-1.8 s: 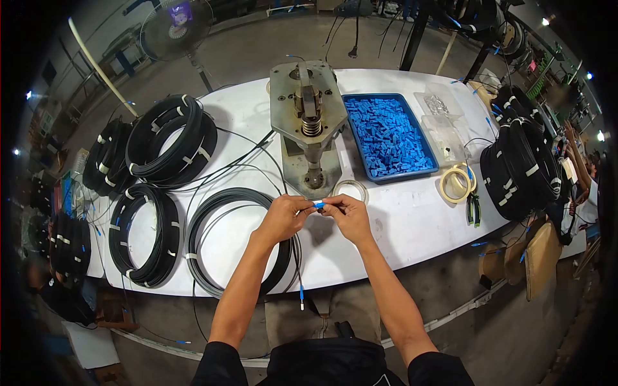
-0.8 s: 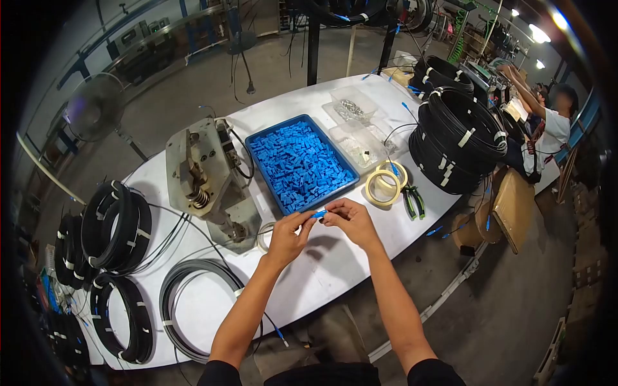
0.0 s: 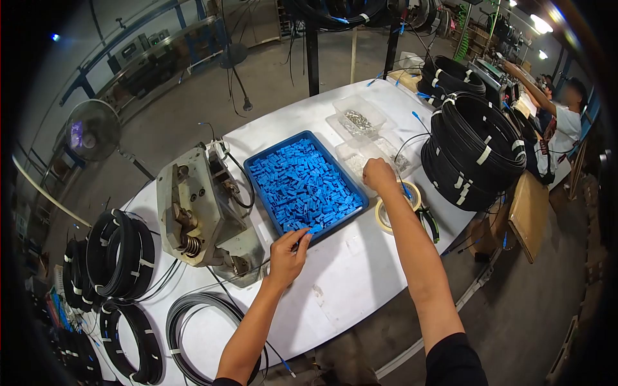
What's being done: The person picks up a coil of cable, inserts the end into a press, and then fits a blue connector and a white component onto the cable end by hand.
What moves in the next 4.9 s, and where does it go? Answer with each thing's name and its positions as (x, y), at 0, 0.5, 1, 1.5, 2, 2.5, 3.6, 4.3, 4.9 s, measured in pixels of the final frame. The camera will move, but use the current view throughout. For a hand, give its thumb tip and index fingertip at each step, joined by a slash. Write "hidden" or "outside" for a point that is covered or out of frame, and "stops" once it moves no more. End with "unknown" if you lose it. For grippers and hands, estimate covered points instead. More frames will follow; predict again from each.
blue connector: (315, 229) (318, 236) (316, 245) (263, 294) (279, 288) (243, 311) (240, 310) (245, 314) (248, 314)
small white component: hidden hidden (355, 182) (266, 284) (309, 265) (248, 303) (245, 304) (251, 312) (254, 313)
left hand: (309, 236)/(308, 230) (312, 243)/(311, 236) (308, 253)/(308, 246) (260, 304)/(262, 294) (273, 298)/(273, 291) (238, 322)/(238, 314) (234, 318)/(233, 311) (240, 321)/(239, 313) (242, 321)/(242, 316)
right hand: (368, 178)/(367, 174) (371, 175)/(365, 167) (357, 191)/(355, 177) (273, 281)/(270, 274) (311, 266)/(311, 261) (250, 301)/(247, 295) (249, 304)/(250, 298) (253, 312)/(253, 308) (257, 312)/(259, 308)

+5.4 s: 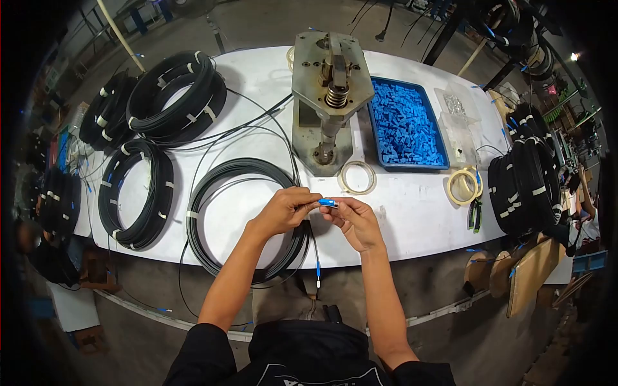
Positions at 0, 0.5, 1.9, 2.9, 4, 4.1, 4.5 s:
coil of dark grey cable: (246, 220) (246, 220) (246, 220) (245, 219) (223, 199) (227, 202) (229, 211)
blue connector: (327, 203) (326, 201) (327, 199) (325, 246) (304, 209) (291, 206) (273, 178)
left hand: (315, 205)/(320, 198) (313, 203)/(318, 196) (314, 201)/(319, 194) (292, 264)/(284, 234) (246, 259)/(236, 236) (253, 256)/(243, 243) (278, 250)/(265, 240)
right hand: (341, 204)/(330, 199) (339, 201)/(331, 198) (339, 198)/(333, 196) (321, 247)/(320, 250) (309, 216)/(308, 199) (298, 211)/(297, 195) (274, 182)/(270, 168)

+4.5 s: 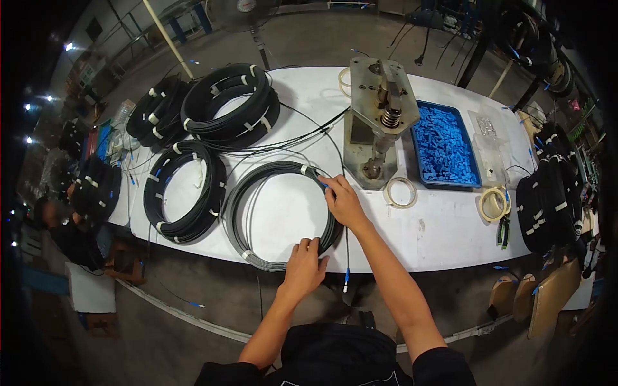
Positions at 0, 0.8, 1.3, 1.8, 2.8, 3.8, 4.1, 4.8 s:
coil of dark grey cable: (282, 215) (275, 208) (275, 210) (274, 207) (280, 193) (288, 189) (289, 188) (281, 191)
blue connector: (340, 181) (324, 127) stops
left hand: (327, 253)/(315, 243) (296, 263)/(288, 245) (314, 247)/(301, 242) (287, 328)/(291, 314) (295, 328)/(297, 305) (318, 270)/(319, 262) (346, 294)/(349, 253) (301, 240)/(287, 232)
right hand: (328, 191)/(324, 178) (316, 209)/(325, 189) (317, 240)/(328, 218) (313, 224)/(329, 200) (252, 352)/(255, 343) (336, 228)/(343, 201) (409, 217)/(396, 208) (395, 292)/(390, 283)

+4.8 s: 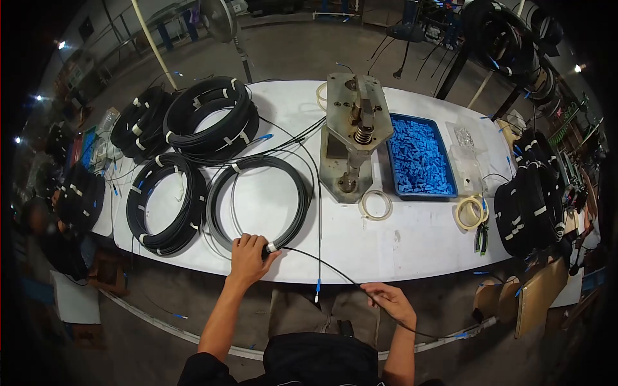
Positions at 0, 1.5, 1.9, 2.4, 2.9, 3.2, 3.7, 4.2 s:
coil of dark grey cable: (259, 206) (253, 219) stops
left hand: (279, 253)/(265, 245) (263, 260)/(249, 253) (335, 193)/(331, 182) (339, 184)/(338, 182) stops
right hand: (372, 301)/(367, 292) (369, 193)/(368, 192) (360, 191)/(359, 189) stops

